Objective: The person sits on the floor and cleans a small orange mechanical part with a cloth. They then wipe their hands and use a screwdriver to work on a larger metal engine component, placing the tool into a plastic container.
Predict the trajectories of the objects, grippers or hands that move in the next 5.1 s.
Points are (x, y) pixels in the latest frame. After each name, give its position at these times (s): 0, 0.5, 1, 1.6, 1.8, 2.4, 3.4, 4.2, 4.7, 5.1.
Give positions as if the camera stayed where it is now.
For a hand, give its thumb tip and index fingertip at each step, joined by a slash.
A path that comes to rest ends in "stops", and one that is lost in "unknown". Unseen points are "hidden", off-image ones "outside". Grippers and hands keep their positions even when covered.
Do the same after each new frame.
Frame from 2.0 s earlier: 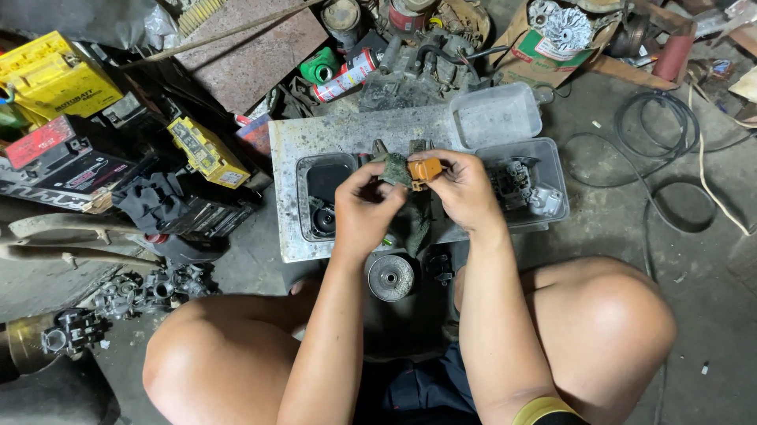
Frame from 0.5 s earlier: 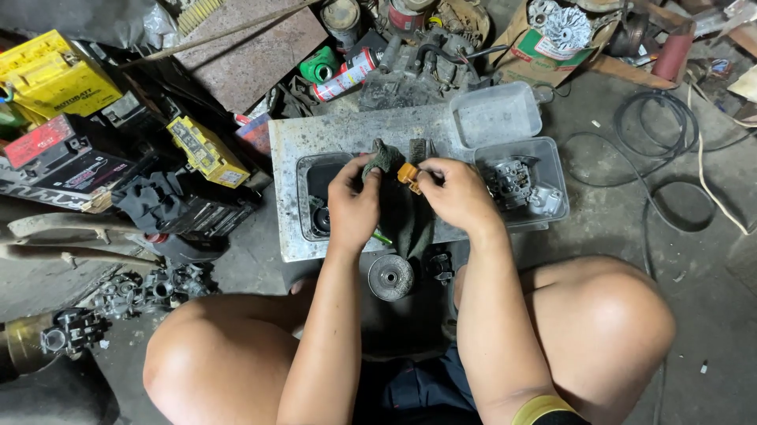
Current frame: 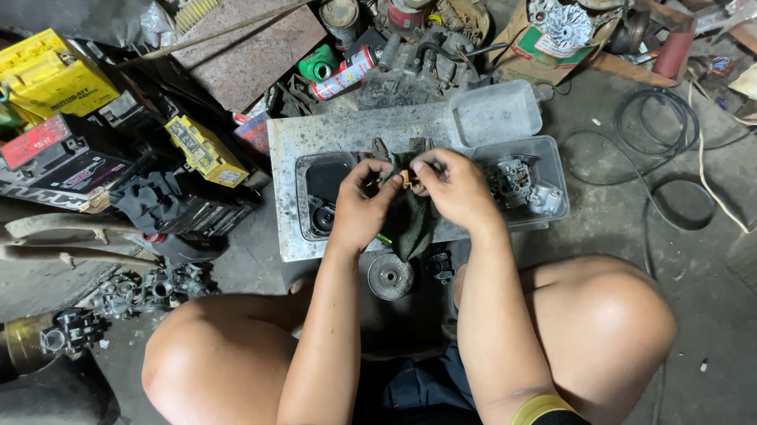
orange carburetor float: (407, 178) (410, 171) (416, 175) (417, 178) (413, 179) (422, 180) (409, 160) (399, 179) stops
left hand: (400, 180)/(396, 171) (395, 173)/(393, 161) (408, 180)/(399, 175) (409, 179)/(403, 172) (405, 175)/(399, 181) (413, 189)/(406, 176) (397, 175)/(391, 166) (394, 169)/(389, 156) (391, 167)/(390, 156) (393, 172)/(384, 161)
right hand: (419, 169)/(411, 168) (417, 164)/(420, 143) (414, 163)/(413, 152) (417, 161)/(416, 151) (408, 168)/(408, 156) (423, 159)/(419, 151) (411, 172)/(410, 144) (403, 187)/(405, 159) (403, 182)/(406, 157) (398, 189)/(403, 162)

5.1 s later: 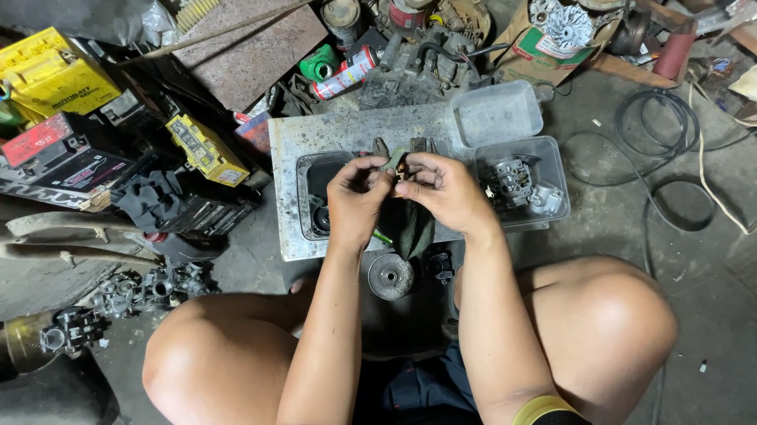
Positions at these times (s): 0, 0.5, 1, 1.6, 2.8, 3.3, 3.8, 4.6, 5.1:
orange carburetor float: (402, 175) (402, 180) (409, 172) (418, 165) (411, 161) (409, 164) (409, 161) (410, 162) (405, 177)
left hand: (393, 173)/(385, 162) (394, 177)/(387, 167) (388, 171)/(385, 171) (398, 173)/(394, 171) (406, 181)/(400, 172) (396, 185)/(403, 178) (398, 179)/(398, 175) (377, 164)/(374, 156) (391, 173)/(388, 163)
right hand: (398, 190)/(404, 163) (398, 186)/(404, 163) (402, 186)/(405, 157) (413, 173)/(414, 147) (413, 176)/(415, 143) (413, 177)/(418, 142) (414, 177)/(418, 141) (414, 176)/(415, 141) (412, 190)/(410, 155)

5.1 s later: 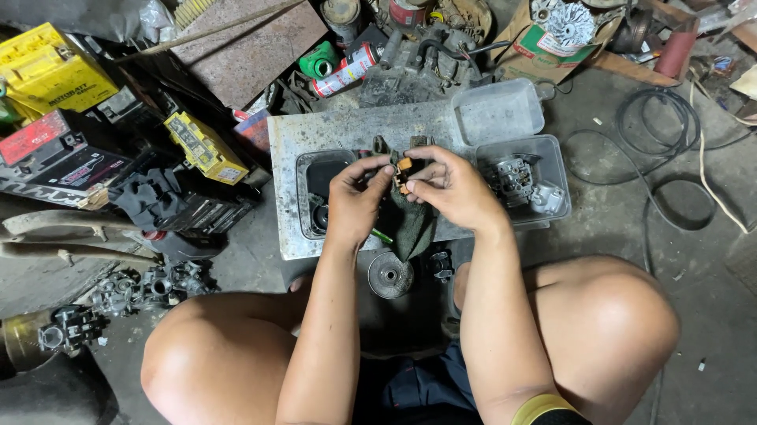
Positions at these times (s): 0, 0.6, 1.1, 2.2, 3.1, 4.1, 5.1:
orange carburetor float: (405, 175) (397, 183) (394, 185) (401, 182) (405, 190) (405, 189) (412, 156)
left hand: (391, 172)/(388, 161) (397, 186)/(387, 171) (391, 186)/(381, 174) (390, 184)/(385, 170) (397, 193)/(394, 172) (398, 189)/(394, 173) (396, 177)/(395, 169)
right hand: (411, 189)/(410, 153) (410, 196)/(400, 165) (406, 199)/(397, 166) (412, 195)/(403, 161) (409, 192)/(403, 170) (409, 191)/(407, 170) (406, 180)/(418, 142)

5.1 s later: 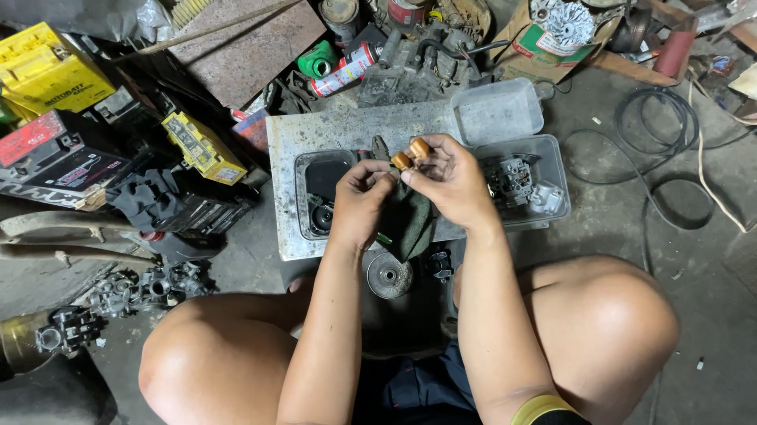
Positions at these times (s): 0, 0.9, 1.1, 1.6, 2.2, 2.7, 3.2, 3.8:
orange carburetor float: (410, 155) (400, 171) (407, 160) (420, 149) (418, 155) (416, 168) stops
dark green cloth: (407, 215) (408, 217) (408, 216) (410, 212) (400, 201) (407, 210) stops
left hand: (395, 176)/(393, 168) (403, 184)/(398, 177) (414, 178)/(409, 168) (406, 175)/(405, 166) (365, 159)/(368, 151) (389, 174)/(395, 154) (400, 181)/(399, 154) (406, 177)/(401, 158)
right hand: (404, 179)/(416, 141) (399, 193)/(403, 155) (404, 177)/(409, 147) (430, 149)/(429, 130) (433, 148)/(422, 129) (425, 156)/(415, 151) (424, 159)/(413, 153) (427, 155)/(420, 152)

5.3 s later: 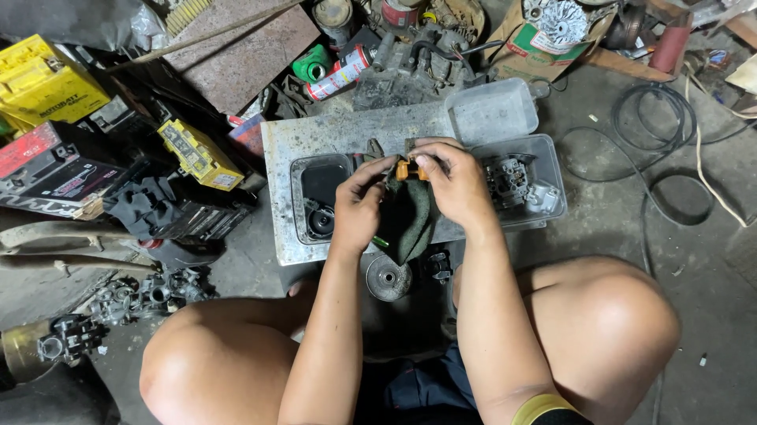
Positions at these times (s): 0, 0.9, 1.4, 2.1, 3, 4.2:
orange carburetor float: (412, 171) (417, 172) (415, 183) (422, 193) (488, 193) (420, 149)
left hand: (377, 184)/(393, 156) (382, 186)/(405, 168) (398, 190)/(402, 182) (404, 192)/(402, 185) (378, 171)/(384, 167) (387, 174)/(395, 163)
right hand: (419, 158)/(411, 155) (419, 164)/(414, 160) (415, 178)/(409, 176) (417, 182)/(412, 178) (495, 178)/(480, 178) (441, 143)/(432, 136)

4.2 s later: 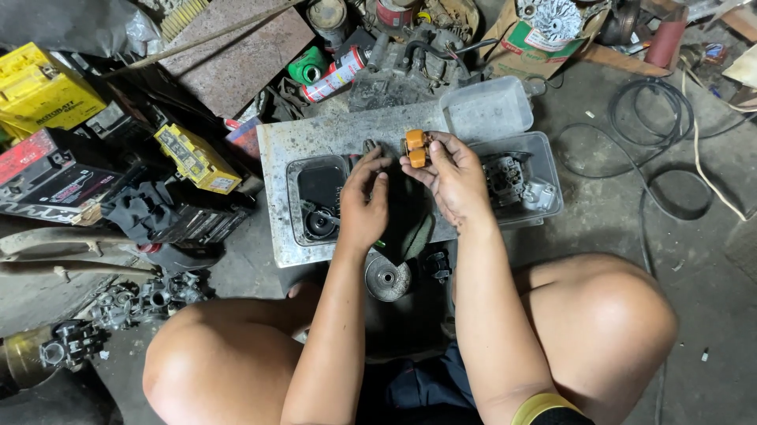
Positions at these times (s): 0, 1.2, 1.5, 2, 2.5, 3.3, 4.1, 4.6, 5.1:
orange carburetor float: (415, 149) (490, 143) (484, 158) (477, 166) (477, 166) (477, 166) (477, 166) (477, 166) hidden
dark green cloth: (407, 209) (396, 203) (391, 206) (391, 206) (390, 189) (392, 202) (397, 200) (395, 183) (406, 178)
thin metal coil spring: hidden hidden hidden hidden hidden (334, 174) (378, 162) (399, 190) (409, 159)
left hand: (383, 175)/(391, 163) (359, 172)/(363, 169) (345, 169)/(347, 165) (310, 181)/(305, 176) (338, 203)/(332, 199) (339, 173)/(328, 169) (376, 173)/(373, 167) (393, 171)/(388, 168) (377, 168)/(388, 152)
right hand: (437, 143)/(428, 135) (505, 140)/(501, 134) (502, 150)/(496, 138) (392, 186)/(393, 172) (358, 243)/(369, 234) (408, 204)/(419, 199) (405, 179)/(402, 151) (419, 148)/(414, 148) (431, 145)/(412, 147)

